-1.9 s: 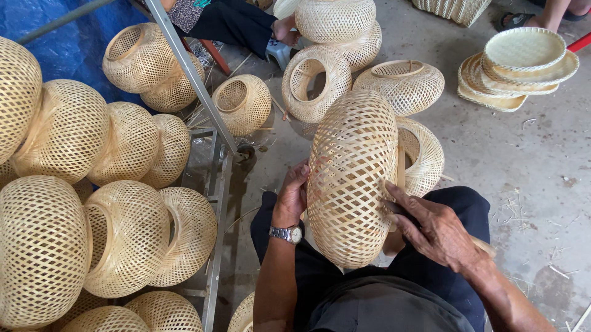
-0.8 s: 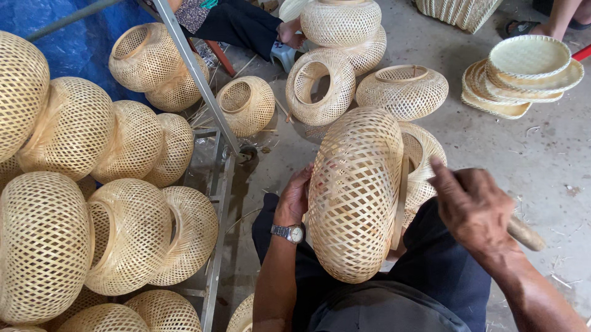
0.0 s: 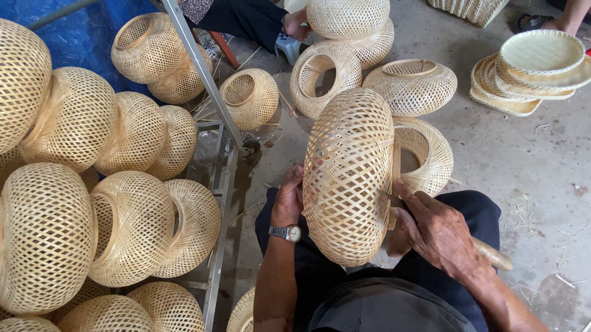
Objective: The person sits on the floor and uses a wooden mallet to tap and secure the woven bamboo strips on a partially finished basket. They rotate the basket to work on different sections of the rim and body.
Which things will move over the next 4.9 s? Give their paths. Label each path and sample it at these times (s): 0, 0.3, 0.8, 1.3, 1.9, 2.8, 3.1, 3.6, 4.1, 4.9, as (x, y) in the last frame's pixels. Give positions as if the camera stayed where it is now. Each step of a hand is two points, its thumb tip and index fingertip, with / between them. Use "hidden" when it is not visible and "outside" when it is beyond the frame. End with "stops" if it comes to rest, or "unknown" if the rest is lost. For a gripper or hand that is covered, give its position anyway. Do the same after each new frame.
round woven bamboo basket: (350, 177) (349, 176) (350, 177) (350, 177) (353, 182) (359, 193) (361, 193) (366, 185) (350, 187) (347, 175)
knife with wooden handle: (451, 232) (449, 231) (447, 231) (449, 231) (439, 236) (465, 209) (479, 196) (480, 208) (481, 188) (442, 237)
left hand: (297, 170)/(314, 164) (297, 170)/(316, 160) (300, 171)/(317, 159) (301, 170)/(317, 159) (301, 176)/(321, 168) (307, 170)/(318, 173) (308, 170)/(324, 171) (309, 171)/(325, 169) (304, 167)/(319, 165) (289, 174)/(308, 166)
right hand: (397, 214)/(398, 180) (388, 214)/(395, 181) (388, 213)/(393, 181) (386, 213)/(394, 182) (383, 214)/(378, 185) (402, 214)/(381, 191) (416, 206)/(381, 191) (408, 211)/(382, 188) (452, 164)/(448, 145) (419, 211)/(415, 184)

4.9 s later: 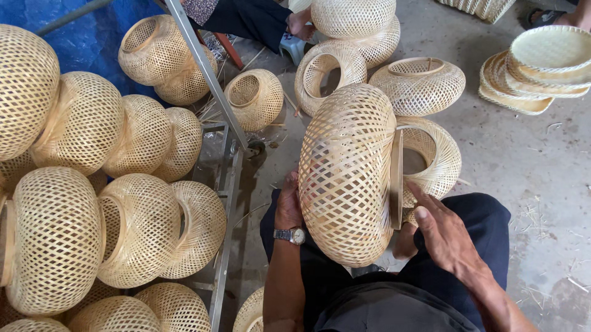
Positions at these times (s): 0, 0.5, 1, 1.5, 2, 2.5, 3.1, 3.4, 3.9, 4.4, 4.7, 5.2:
round woven bamboo basket: (349, 175) (350, 175) (350, 175) (352, 179) (351, 179) (354, 181) (354, 182) (353, 183) (353, 189) (348, 178) (351, 180) (355, 189)
knife with wooden handle: (445, 238) (441, 233) (443, 233) (433, 229) (442, 223) (437, 225) (434, 229) (435, 231) (485, 196) (452, 252) (441, 221) (420, 204)
left hand: (291, 175)/(310, 166) (295, 179)/(310, 171) (295, 180)/(310, 171) (297, 180)/(314, 170) (291, 183)/(307, 176) (294, 181)/(316, 172) (293, 183)/(315, 173) (293, 183)/(315, 173) (301, 176)/(315, 174) (289, 178)/(313, 170) (295, 178)/(313, 171) (305, 177)/(315, 177)
right hand: (421, 212)/(417, 184) (390, 219)/(400, 177) (391, 216)/(403, 174) (391, 210)/(391, 185) (400, 212)/(403, 177) (388, 218)/(379, 182) (389, 215)/(386, 178) (393, 217)/(383, 186) (449, 162)/(456, 139) (424, 217)/(425, 209) (402, 209)/(399, 192) (380, 216)/(372, 191)

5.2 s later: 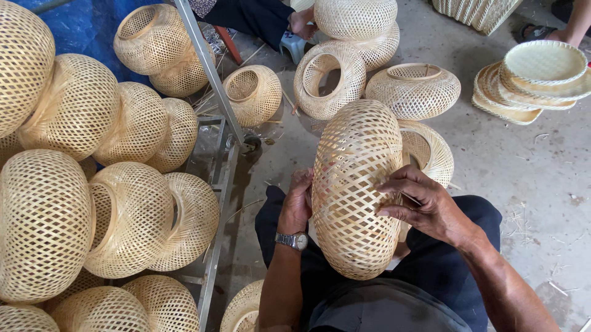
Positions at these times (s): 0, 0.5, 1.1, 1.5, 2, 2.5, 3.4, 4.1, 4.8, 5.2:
round woven bamboo basket: (357, 188) (360, 190) (356, 181) (356, 180) (351, 177) (353, 180) (353, 171) (357, 179) stops
knife with wooden handle: (425, 205) (423, 204) (422, 211) (423, 210) (423, 206) (430, 199) (435, 245) (423, 207) (435, 200) (437, 217)
left hand: (307, 173)/(318, 174) (309, 173)/(320, 173) (316, 178)/(326, 168) (317, 183)/(326, 170) (323, 182)/(329, 168) (329, 180)/(335, 168) (316, 181)/(323, 166) (328, 193)/(332, 173) (329, 192)/(333, 174) (318, 188)/(326, 173)
right hand: (384, 215)/(377, 190) (385, 216)/(380, 194) (384, 209)/(389, 194) (386, 212)/(388, 197) (394, 206)/(388, 189) (401, 217)/(380, 188) (429, 204)/(418, 206) (386, 222)/(380, 191) (398, 205)/(398, 183) (406, 205)/(406, 191)

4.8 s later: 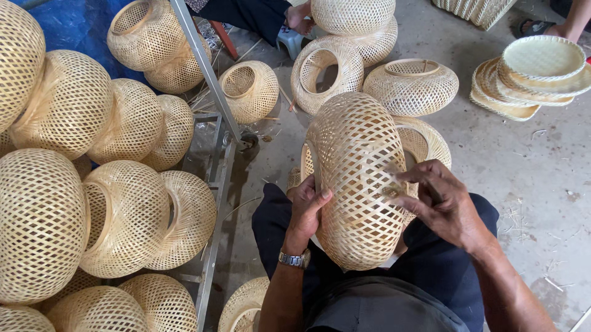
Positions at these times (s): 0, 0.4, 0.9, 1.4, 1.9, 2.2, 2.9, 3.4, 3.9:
round woven bamboo basket: (356, 180) (353, 178) (351, 172) (340, 167) (335, 169) (328, 165) (333, 160) (354, 170) (354, 175)
knife with wooden handle: (434, 198) (437, 215) (424, 217) (417, 208) (409, 208) (413, 207) (425, 225) (421, 234) (424, 236)
left hand: (327, 191)/(331, 173) (316, 187)/(324, 172) (319, 194)/(325, 178) (326, 195)/(327, 173) (333, 190)/(329, 168) (332, 191)/(326, 168) (323, 189)/(321, 167) (322, 173)/(331, 168) (318, 161)/(327, 161)
right hand: (397, 204)/(397, 181) (405, 204)/(405, 189) (392, 212)/(396, 197) (382, 206)/(383, 187) (377, 213)/(368, 188) (383, 208)/(382, 175) (392, 208)/(404, 178) (386, 225)/(403, 181) (389, 223)/(399, 190)

